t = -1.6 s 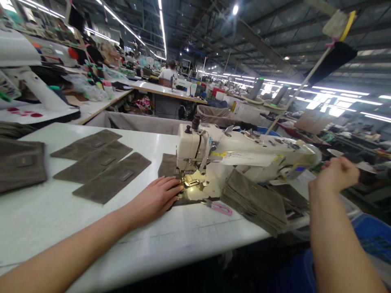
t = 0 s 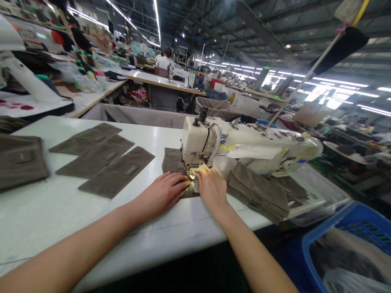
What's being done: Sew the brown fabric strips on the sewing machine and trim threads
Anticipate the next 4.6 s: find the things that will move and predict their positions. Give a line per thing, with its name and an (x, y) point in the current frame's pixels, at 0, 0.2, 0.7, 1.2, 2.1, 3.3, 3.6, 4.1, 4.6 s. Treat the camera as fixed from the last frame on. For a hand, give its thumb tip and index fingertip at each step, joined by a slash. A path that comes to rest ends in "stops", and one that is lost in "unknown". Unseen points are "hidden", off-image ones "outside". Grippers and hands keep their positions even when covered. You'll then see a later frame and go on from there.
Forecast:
left hand: (183, 192)/(190, 187) (182, 192)/(190, 187) (181, 193)/(188, 189) (180, 193)/(188, 188) (182, 191)/(188, 185) (183, 189)/(188, 177) (183, 189)/(187, 176) stops
right hand: (199, 175)/(199, 177) (205, 178)/(205, 175) (196, 192)/(201, 197) stops

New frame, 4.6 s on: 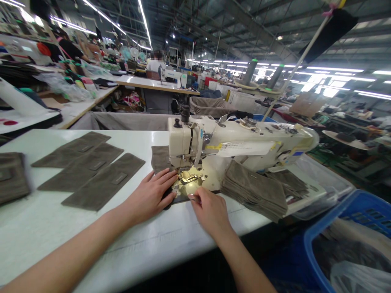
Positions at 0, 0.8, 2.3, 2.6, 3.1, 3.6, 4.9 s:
brown fabric piece with label: (161, 163) (161, 166) (158, 197) (158, 200) (159, 201) stops
pink thread snips: (193, 197) (194, 197) (195, 204) (181, 205) (175, 213) (195, 198) (179, 220)
left hand: (176, 193)/(179, 177) (175, 198)/(178, 179) (158, 227)/(163, 228) (154, 223)/(157, 227) (154, 221)/(155, 227) (152, 219)/(154, 226) (153, 223)/(159, 224)
right hand: (192, 196)/(196, 201) (193, 196)/(196, 201) (180, 201)/(178, 207) (178, 205)/(176, 205) (159, 218)/(159, 211) (181, 194)/(178, 199) (170, 220)/(171, 212)

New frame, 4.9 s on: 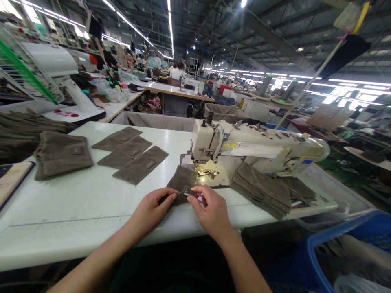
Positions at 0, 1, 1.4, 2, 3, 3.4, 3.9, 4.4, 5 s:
brown fabric piece with label: (181, 184) (176, 198) (175, 203) (178, 207) (174, 212) (174, 213) (176, 214) (179, 214) (179, 216)
pink thread snips: (197, 198) (192, 196) (188, 203) (192, 206) (197, 207) (198, 205) (200, 208) (214, 194) (200, 208)
left hand: (178, 196)/(180, 200) (179, 193)/(180, 193) (182, 197)/(184, 199) (184, 202)/(181, 210) (178, 196)/(180, 202) (182, 199)/(185, 200) (184, 201)/(187, 201) (185, 203)/(188, 205) (188, 206)/(188, 210)
right hand: (190, 196)/(190, 192) (183, 194)/(183, 196) (185, 196)/(181, 197) (188, 200)/(185, 201) (190, 204)/(190, 198) (190, 202)/(190, 199) (190, 204)/(190, 197) (203, 188)/(199, 196) (190, 200)/(187, 205)

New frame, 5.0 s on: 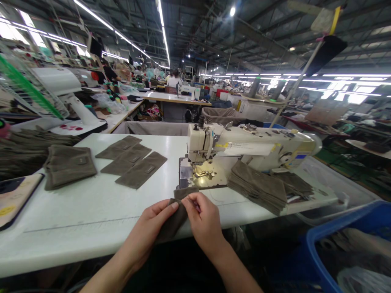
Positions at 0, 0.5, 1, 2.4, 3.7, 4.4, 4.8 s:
brown fabric piece with label: (177, 214) (176, 212) (174, 213) (181, 199) (178, 215) (178, 225) (178, 222)
pink thread snips: (197, 207) (211, 194) (193, 208) (205, 198) (228, 194) (200, 213) (209, 209)
left hand: (184, 204)/(185, 209) (180, 203)/(180, 209) (184, 207)/(181, 210) (180, 225)/(189, 224) (177, 206)/(175, 212) (186, 211)/(182, 215) (181, 207)/(179, 210)
right hand: (187, 200)/(185, 204) (201, 188)/(198, 196) (186, 205)/(184, 204) (193, 200)/(191, 196) (216, 187)/(210, 198) (193, 208)/(192, 210) (199, 203)/(198, 204)

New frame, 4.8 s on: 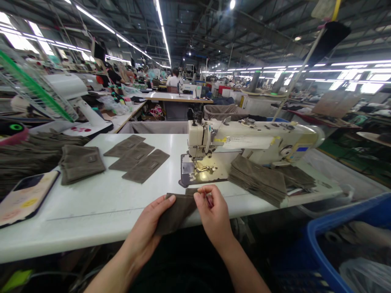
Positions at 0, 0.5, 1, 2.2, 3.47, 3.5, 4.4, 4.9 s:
brown fabric piece with label: (179, 211) (179, 212) (178, 214) (179, 214) (189, 200) (189, 200) (189, 201) (192, 213)
pink thread snips: (208, 199) (194, 204) (193, 206) (203, 203) (206, 198) (206, 198) (207, 199) (210, 205)
left hand: (181, 198)/(180, 200) (184, 201)/(181, 204) (186, 203)/(182, 208) (187, 203)/(185, 206) (184, 219)/(193, 220) (184, 219)/(194, 220) (196, 228)/(199, 217) (192, 209)/(194, 196)
right hand: (198, 194)/(198, 195) (195, 201)/(191, 202) (192, 204)/(189, 205) (194, 201)/(194, 208) (196, 198)/(195, 210) (196, 198)/(194, 210) (197, 200)/(197, 206) (200, 206)/(196, 210)

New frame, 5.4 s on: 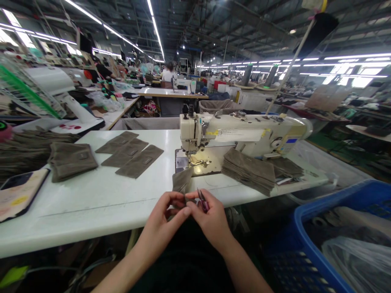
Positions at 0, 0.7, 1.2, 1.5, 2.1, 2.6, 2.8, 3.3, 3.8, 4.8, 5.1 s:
brown fabric piece with label: (181, 184) (175, 216) (175, 221) (176, 222) (174, 222) (175, 222) (174, 222) (177, 222) stops
pink thread snips: (203, 202) (195, 197) (196, 209) (195, 207) (196, 215) (195, 213) (195, 213) (190, 207) stops
left hand: (191, 207)/(184, 200) (182, 208)/(183, 199) (184, 209)/(186, 201) (186, 211)/(188, 204) (183, 209)/(186, 203) (182, 210)/(185, 205) (184, 210)/(186, 204) (185, 211)/(186, 205) (185, 211)/(187, 205) (178, 204)/(185, 204) (180, 205)/(186, 202)
right hand: (189, 204)/(186, 200) (198, 202)/(189, 192) (190, 207)/(187, 191) (192, 206)/(186, 192) (191, 211)/(187, 195) (192, 210)/(187, 200) stops

